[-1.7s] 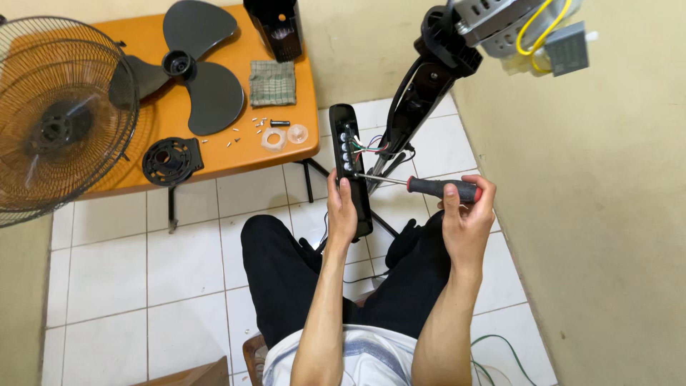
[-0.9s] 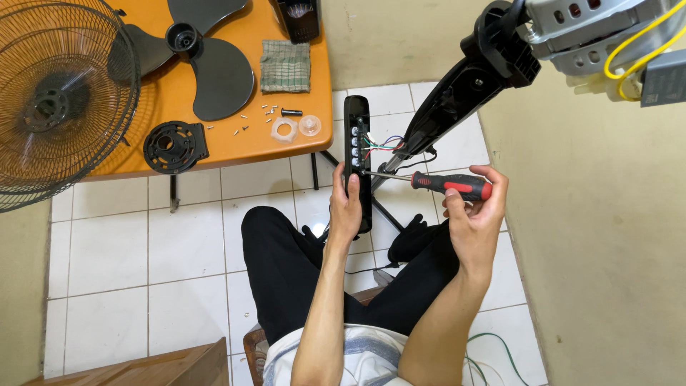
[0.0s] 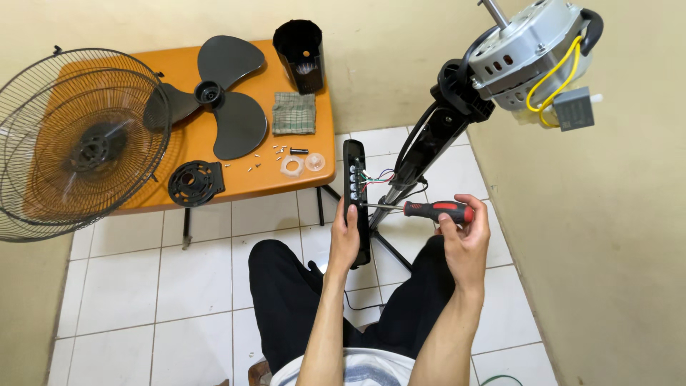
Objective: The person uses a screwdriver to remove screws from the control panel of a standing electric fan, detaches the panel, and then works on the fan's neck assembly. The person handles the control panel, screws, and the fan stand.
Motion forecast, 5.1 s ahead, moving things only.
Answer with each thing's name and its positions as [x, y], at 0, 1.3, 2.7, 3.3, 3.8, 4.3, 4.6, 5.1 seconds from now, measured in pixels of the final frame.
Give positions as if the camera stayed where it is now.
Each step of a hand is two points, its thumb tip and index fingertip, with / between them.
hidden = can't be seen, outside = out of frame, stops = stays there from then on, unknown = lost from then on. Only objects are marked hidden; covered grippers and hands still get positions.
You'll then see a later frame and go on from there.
right hand: [443, 210]/[454, 195] [453, 215]/[459, 206] [457, 216]/[458, 208] [454, 214]/[458, 215] [452, 215]/[460, 210] [445, 219]/[458, 215] [441, 225]/[457, 207] [438, 227]/[454, 207]

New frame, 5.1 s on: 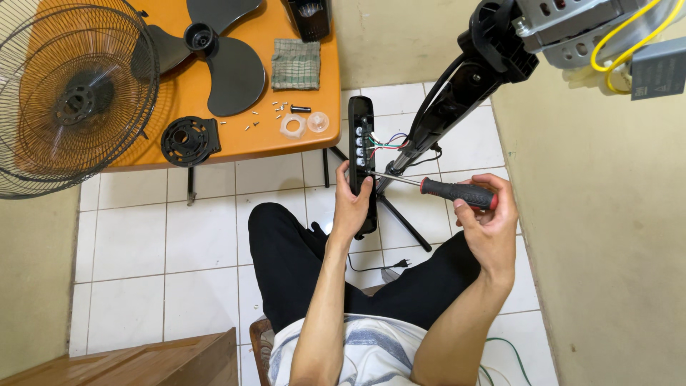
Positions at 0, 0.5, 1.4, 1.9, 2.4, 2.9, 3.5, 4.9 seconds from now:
right hand: [457, 200]/[476, 178] [454, 196]/[481, 175] [459, 192]/[473, 186] [466, 186]/[480, 175] [458, 200]/[476, 178] [461, 191]/[472, 181] stops

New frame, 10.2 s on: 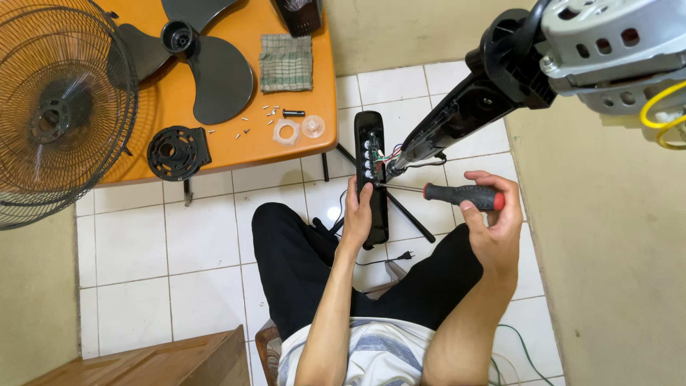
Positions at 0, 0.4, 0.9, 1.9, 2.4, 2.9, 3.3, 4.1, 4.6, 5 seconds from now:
red and black screwdriver: [441, 193] [443, 193] [449, 193] [464, 200] [450, 183] [389, 164] [344, 167] [272, 207] [234, 262] [171, 269]
black fan control panel: [372, 178] [372, 179] [375, 177] [383, 154] [390, 155] stops
left hand: [369, 180]/[369, 172] [370, 184]/[372, 177] [369, 181]/[377, 177] [382, 181]/[383, 168] [319, 170]/[319, 163] [249, 173]/[252, 167] [218, 249]/[212, 241] [237, 312]/[211, 311] [214, 322]/[186, 321] [143, 311]/[118, 310]
right hand: [464, 203]/[482, 182] [464, 200]/[485, 179] [468, 194]/[492, 182] [505, 203]/[524, 193] [494, 196]/[499, 186] [431, 166]/[429, 166] [376, 184]/[362, 174] [306, 222]/[284, 219] [269, 281]/[252, 271] [193, 285]/[186, 274]

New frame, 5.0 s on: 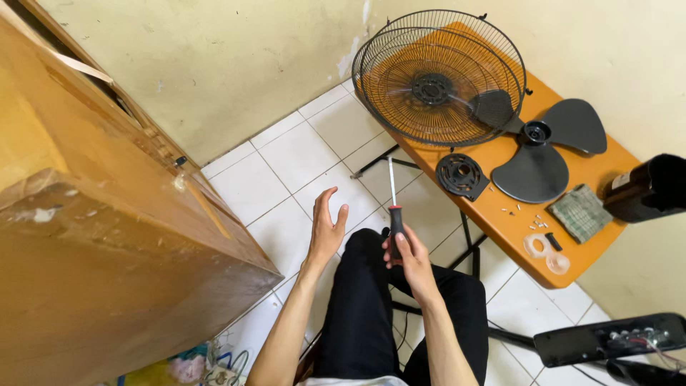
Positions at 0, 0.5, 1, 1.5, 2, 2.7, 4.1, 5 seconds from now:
red and black screwdriver: [396, 212] [366, 179] [343, 162] [336, 155] [353, 161] [452, 186] [571, 224] [585, 277]
small metal screw: hidden hidden [327, 138] [325, 134] [332, 121] [444, 128] hidden hidden
left hand: [346, 208]/[334, 190] [337, 164]/[324, 151] [325, 174]/[314, 162] [326, 170]/[313, 159] [320, 143]/[314, 139] [439, 134]/[444, 130] [514, 174]/[518, 164] [512, 177]/[519, 165]
right hand: [399, 236]/[391, 223] [371, 194]/[368, 187] [343, 171]/[347, 169] [336, 163]/[341, 163] [359, 177]/[361, 169] [461, 217]/[459, 200] [555, 246]/[559, 234] [562, 300]/[568, 284]

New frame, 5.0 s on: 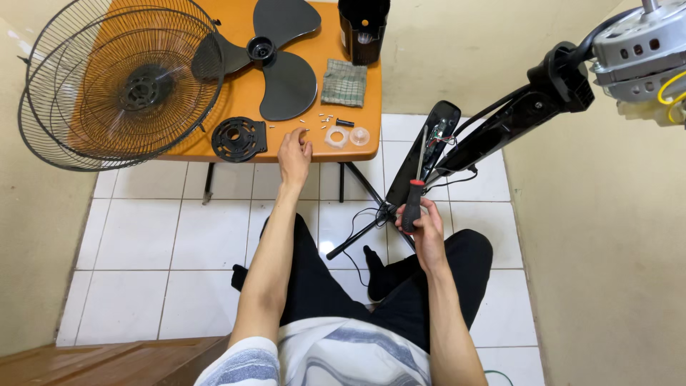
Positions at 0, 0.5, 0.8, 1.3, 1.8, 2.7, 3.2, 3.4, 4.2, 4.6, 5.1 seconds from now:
red and black screwdriver: [416, 186] [409, 189] [403, 189] [428, 174] [433, 171] [451, 192] [457, 200] [458, 204] [479, 192] [473, 185] [476, 178]
black fan control panel: [423, 157] [423, 157] [423, 157] [423, 157] [412, 166] [409, 174] [412, 177] [409, 172] [415, 163] [405, 169] [403, 174]
left hand: [309, 144]/[303, 130] [321, 142]/[318, 139] [334, 140]/[331, 132] [407, 166]/[395, 149] [404, 180]/[406, 165] [419, 147]/[423, 152] [426, 160]/[423, 150] [425, 157]/[422, 145] [426, 161]/[432, 127] [411, 143]/[420, 142] [412, 143]/[417, 126]
right hand: [417, 221]/[412, 201] [411, 224]/[405, 204] [406, 222]/[399, 203] [418, 192]/[417, 190] [421, 188]/[421, 184] [444, 213]/[456, 200] [463, 227]/[469, 207] [466, 230]/[470, 210] [495, 203]/[484, 194] [490, 203]/[488, 184] [507, 185]/[502, 186]

